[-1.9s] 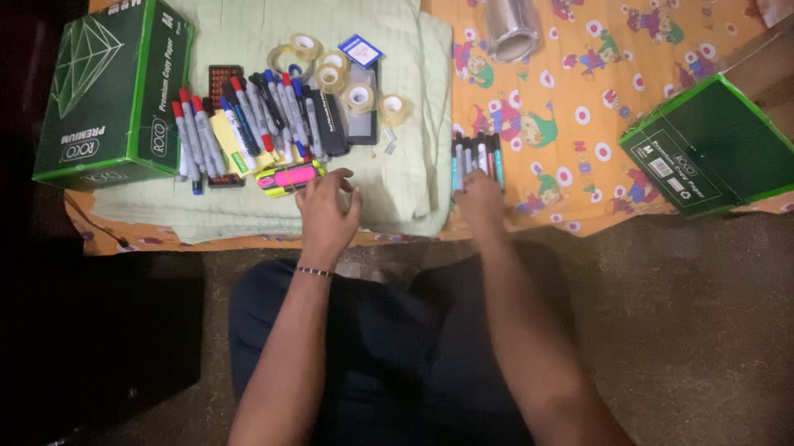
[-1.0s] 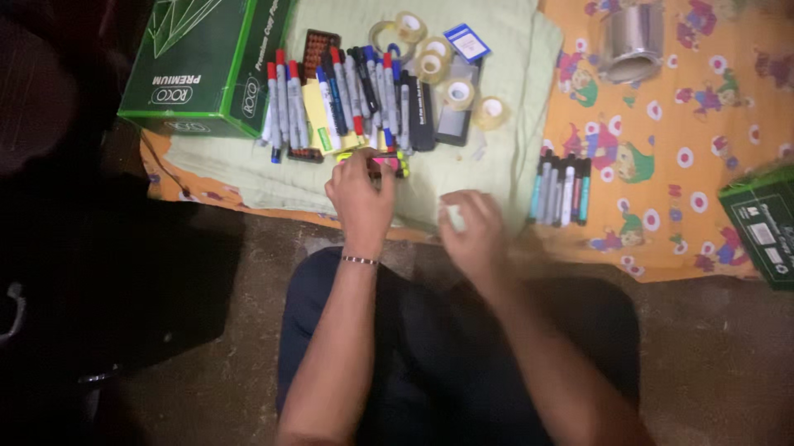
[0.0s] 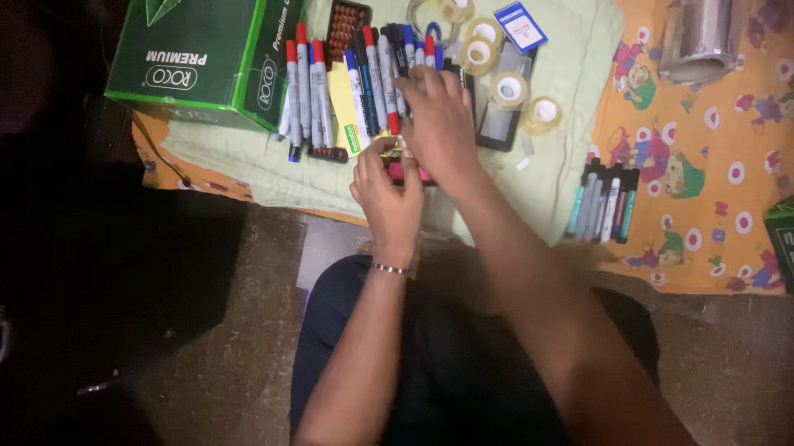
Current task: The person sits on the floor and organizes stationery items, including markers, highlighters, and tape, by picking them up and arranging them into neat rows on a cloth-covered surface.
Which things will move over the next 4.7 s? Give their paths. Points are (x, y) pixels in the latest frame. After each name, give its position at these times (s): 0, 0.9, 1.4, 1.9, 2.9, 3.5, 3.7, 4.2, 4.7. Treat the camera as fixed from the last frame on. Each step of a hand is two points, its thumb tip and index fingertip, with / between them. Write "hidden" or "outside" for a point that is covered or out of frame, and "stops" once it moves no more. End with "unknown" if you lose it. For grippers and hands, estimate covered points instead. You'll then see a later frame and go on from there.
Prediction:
black marker with pink label: (401, 59) (540, 112) (615, 194) (618, 200) (625, 219) stops
grey marker with black cap: (441, 110) (441, 110) (441, 110) (441, 110) (441, 110) (460, 105) (560, 127) (613, 204) (612, 212)
left hand: (409, 156)/(388, 140) (422, 159)/(401, 135) (464, 211)/(457, 176) (463, 212)/(460, 182) (413, 162)/(394, 147) (420, 161)/(404, 146) (426, 165)/(408, 148) (445, 194)/(433, 172) (449, 193)/(436, 172)
right hand: (407, 121)/(398, 78) (587, 131)/(595, 112) (616, 190)/(612, 178) (582, 178)/(589, 173) (442, 161)/(454, 137) (475, 137)/(484, 127) (564, 167)/(578, 163) (596, 219)/(603, 218) (584, 223)/(594, 213)

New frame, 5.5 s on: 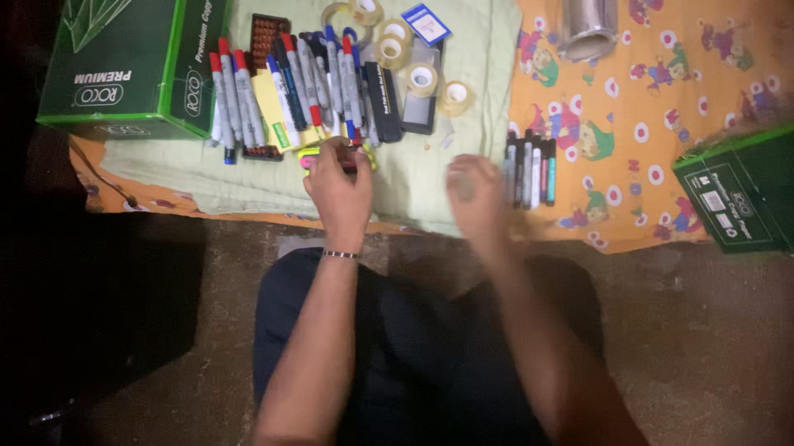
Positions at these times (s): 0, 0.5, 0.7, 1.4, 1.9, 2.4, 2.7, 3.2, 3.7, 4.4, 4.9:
dark blue marker with black cap: (292, 92) (292, 92) (292, 92) (295, 78) (309, 69) (540, 145) (537, 170) (533, 159) hidden hidden hidden
left hand: (362, 153)/(346, 143) (331, 142)/(318, 137) (315, 139)/(301, 134) (314, 139)/(303, 132) (323, 138)/(297, 129) (359, 154)/(334, 129) (386, 171)/(367, 142) (388, 174)/(373, 145) (378, 166)/(358, 143) (355, 149)/(330, 132) (362, 149)/(333, 129)
right hand: (451, 177)/(454, 168) (334, 125)/(333, 113) (306, 109)/(300, 95) (302, 109)/(315, 100) (326, 108)/(342, 101) (532, 176)/(537, 178) (525, 186)/(532, 187) (528, 177)/(534, 174) (465, 155)/(467, 150) (308, 48)/(319, 40) (314, 54)/(319, 54)

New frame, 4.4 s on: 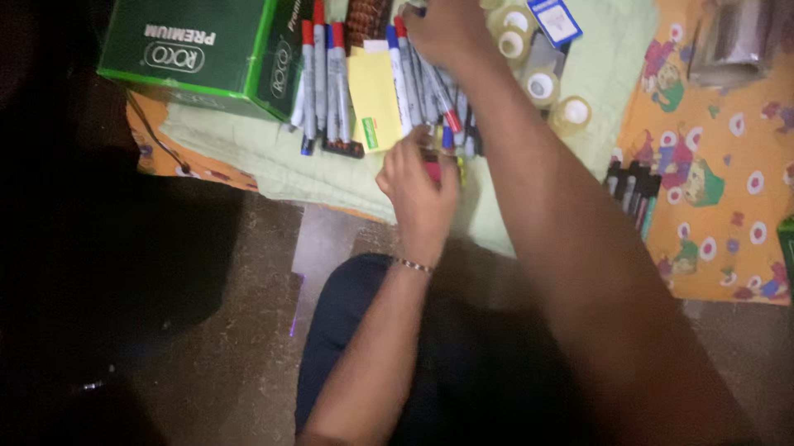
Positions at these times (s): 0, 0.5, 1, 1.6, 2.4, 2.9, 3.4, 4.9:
grey marker with black cap: (431, 74) (426, 82) (428, 80) (493, 50) (664, 193) (640, 195) (645, 197) (635, 191)
grey marker with red cap: (440, 94) (440, 94) (440, 94) (440, 94) (518, 181) (521, 141) (480, 125) (489, 102)
left hand: (446, 151)/(420, 126) (454, 153)/(424, 124) (453, 159)/(434, 133) (458, 155)/(450, 142) (476, 212)/(473, 195) (493, 180)/(479, 172) (476, 180)/(485, 141) (507, 187)/(497, 170)
right hand: (405, 14)/(417, 6) (407, 21)/(411, 21) (414, 35)/(420, 18) outside (645, 199)/(662, 179) (623, 196)/(634, 184) (633, 196)/(641, 184) (617, 209)/(632, 196)

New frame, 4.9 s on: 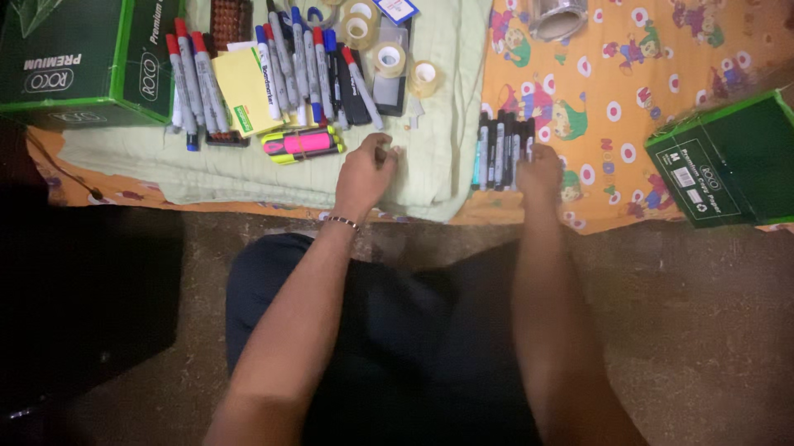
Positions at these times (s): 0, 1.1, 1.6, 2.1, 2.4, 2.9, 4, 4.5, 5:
grey marker with black cap: hidden hidden hidden hidden hidden hidden (200, 58) (450, 47) (513, 142)
grey marker with red cap: (211, 83) (211, 83) (211, 83) (188, 53) (231, 42) (246, 29) stops
left hand: (396, 153)/(387, 141) (263, 153)/(251, 153) (318, 153)/(305, 144) (323, 151)/(319, 161) (324, 153)/(318, 158) (326, 152)/(319, 163) (329, 155)/(319, 157) (339, 159)/(330, 161) (351, 167)/(336, 172)
right hand: (523, 163)/(534, 149) (262, 169)/(262, 159) (195, 122)/(204, 74) (197, 138)/(196, 109) (199, 127)/(218, 69) (198, 164)/(205, 80) (218, 80)/(212, 64) (447, 98)/(460, 99) (498, 164)/(507, 157)

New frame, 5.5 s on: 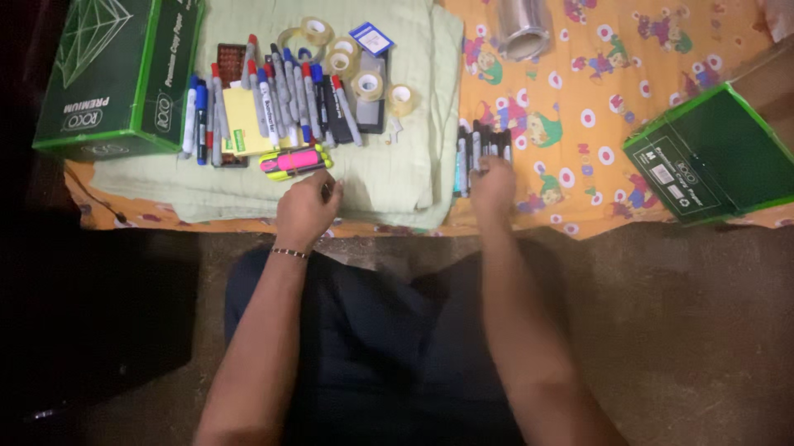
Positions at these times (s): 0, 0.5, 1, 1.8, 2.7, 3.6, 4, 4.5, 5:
white marker with black cap: hidden hidden hidden (208, 99) (195, 106) (472, 102) (486, 145) (476, 156) (476, 156)
left hand: (342, 185)/(330, 191) (328, 173)/(321, 174) (352, 172)/(344, 178) (343, 161)/(339, 170) (350, 164)/(344, 173) (357, 181)/(352, 183) (375, 190)/(367, 192) (374, 196)/(370, 197) (335, 171)/(324, 180)
right hand: (475, 172)/(483, 160) (465, 154)/(471, 145) (178, 190)/(170, 166) (194, 162)/(208, 117) (206, 128)/(217, 113) (481, 142)/(489, 140) (491, 168)/(498, 168) (485, 170)/(492, 162) (385, 166)/(386, 154)

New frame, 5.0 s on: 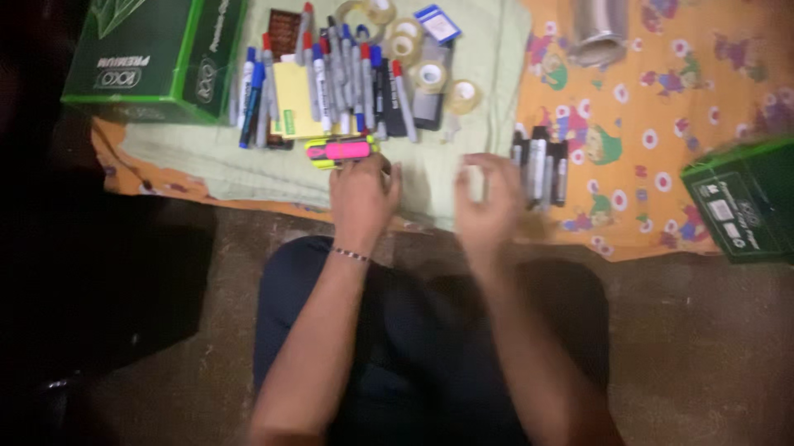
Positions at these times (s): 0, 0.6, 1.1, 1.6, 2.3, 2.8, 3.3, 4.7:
grey marker with black cap: hidden hidden hidden hidden (251, 112) (251, 112) (251, 112) (497, 82)
left hand: (398, 168)/(384, 175) (391, 149)/(380, 158) (398, 149)/(390, 161) (399, 148)/(393, 161) (407, 153)/(401, 165) (410, 153)/(405, 163) (410, 155)/(405, 165) (428, 182)/(421, 176)
right hand: (463, 171)/(469, 160) (252, 153)/(246, 140) (266, 138)/(268, 104) (266, 148)/(262, 101) (290, 121)/(286, 95) (277, 136)/(291, 100) (281, 129)/(279, 105) (507, 130)/(521, 127)

